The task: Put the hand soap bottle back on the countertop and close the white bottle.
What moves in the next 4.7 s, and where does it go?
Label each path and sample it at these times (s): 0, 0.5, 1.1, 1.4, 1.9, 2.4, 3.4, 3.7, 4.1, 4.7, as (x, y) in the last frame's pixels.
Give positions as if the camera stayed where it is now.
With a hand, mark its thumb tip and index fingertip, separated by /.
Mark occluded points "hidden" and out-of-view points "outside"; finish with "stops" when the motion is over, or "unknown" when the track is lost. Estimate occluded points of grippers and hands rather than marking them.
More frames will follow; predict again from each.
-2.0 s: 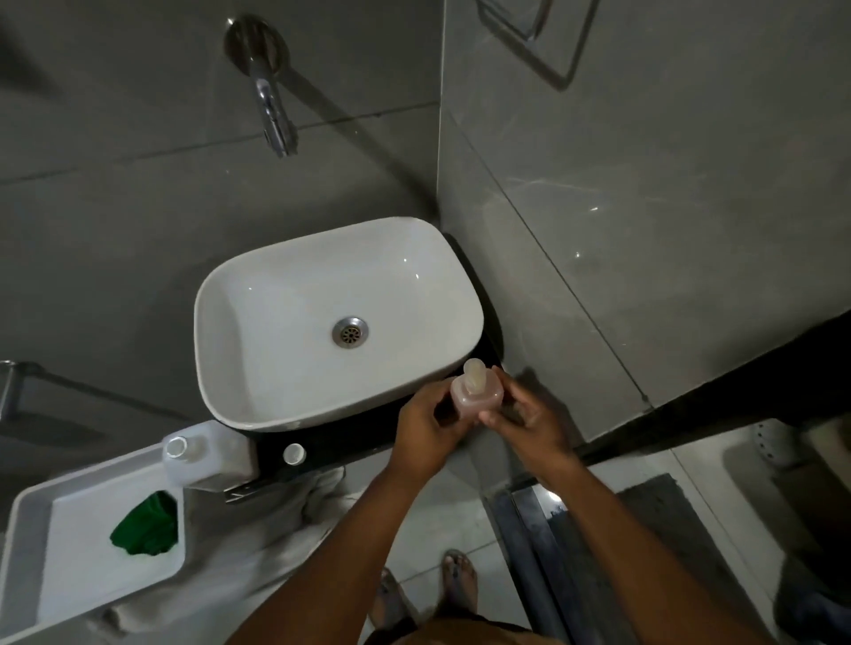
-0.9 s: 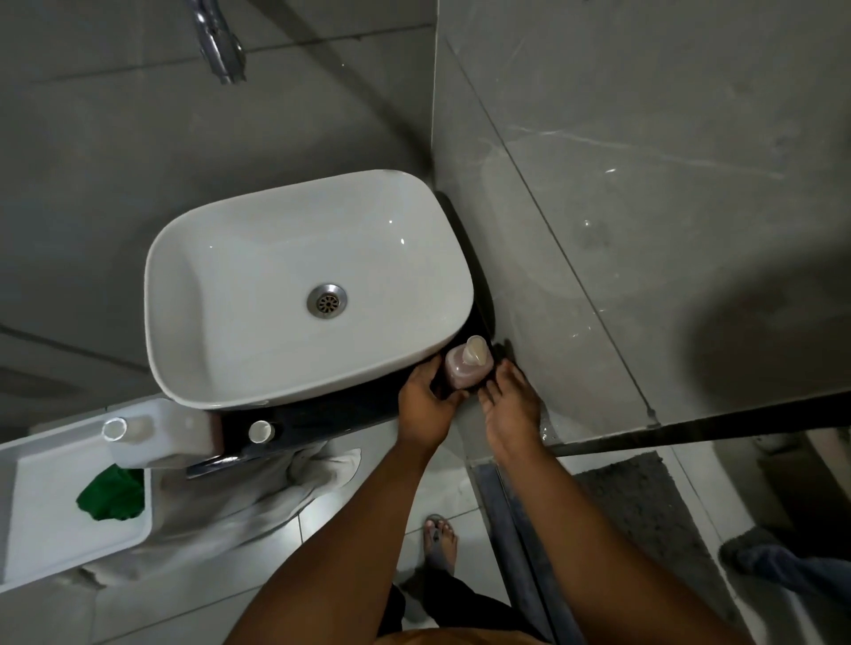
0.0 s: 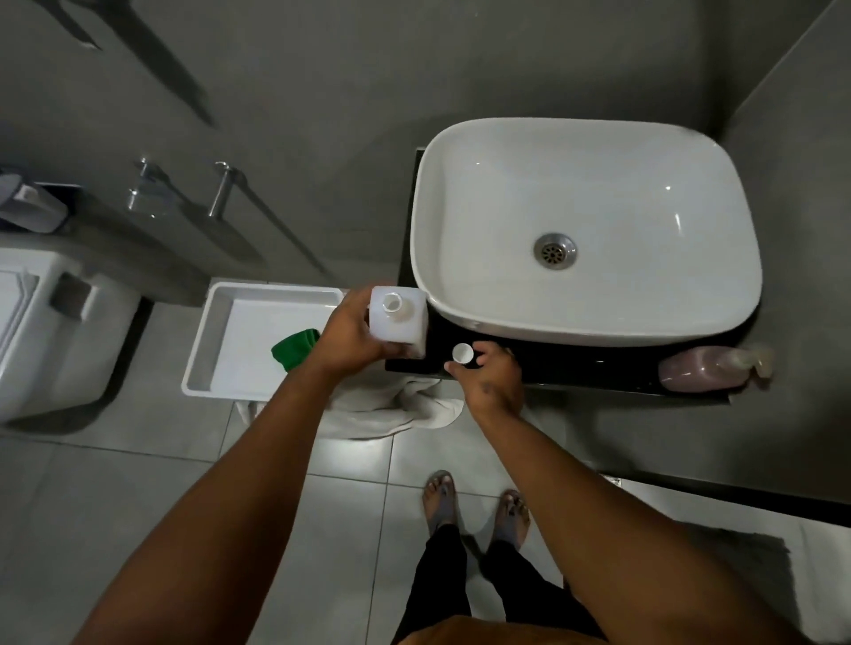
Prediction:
white plastic bottle: (398, 321) (411, 332) (528, 295) (532, 290) (531, 285) (535, 289) (537, 297) (508, 292) (324, 347) (201, 342)
small white bottle cap: (463, 354) (471, 328) (580, 224) (580, 221) (575, 200) (578, 211) (582, 230) (515, 231) (314, 309) (182, 330)
left hand: (414, 356)/(403, 293) (418, 374)/(403, 315) (537, 332)/(517, 247) (547, 328)/(519, 237) (550, 312)/(517, 226) (551, 321)/(524, 242) (556, 322)/(526, 239) (520, 328)/(490, 237) (337, 370)/(297, 312) (209, 362)/(188, 333)
right hand: (446, 361)/(469, 346) (468, 350)/(461, 324) (603, 236)/(548, 211) (578, 245)/(539, 210) (557, 235)/(535, 168) (581, 246)/(637, 190) (558, 255)/(551, 223) (574, 213)/(521, 250) (345, 299)/(326, 316) (212, 324)/(214, 326)

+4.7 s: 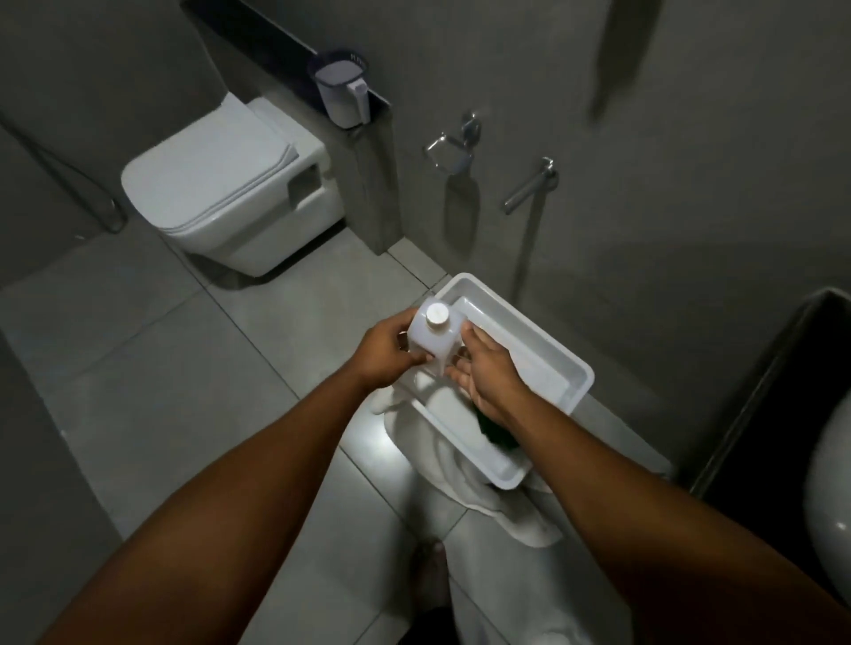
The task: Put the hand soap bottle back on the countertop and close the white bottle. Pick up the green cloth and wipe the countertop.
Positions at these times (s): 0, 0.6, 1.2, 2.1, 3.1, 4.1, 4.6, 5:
green cloth: (495, 431) (495, 431) (497, 394) outside outside (733, 522) (751, 615) outside
left hand: (430, 361)/(429, 315) (408, 374)/(398, 353) (476, 416)/(466, 382) outside outside outside outside outside
right hand: (464, 326)/(454, 324) (482, 365)/(487, 356) (514, 421)/(501, 380) outside outside (698, 549)/(726, 505) outside/(748, 601) outside

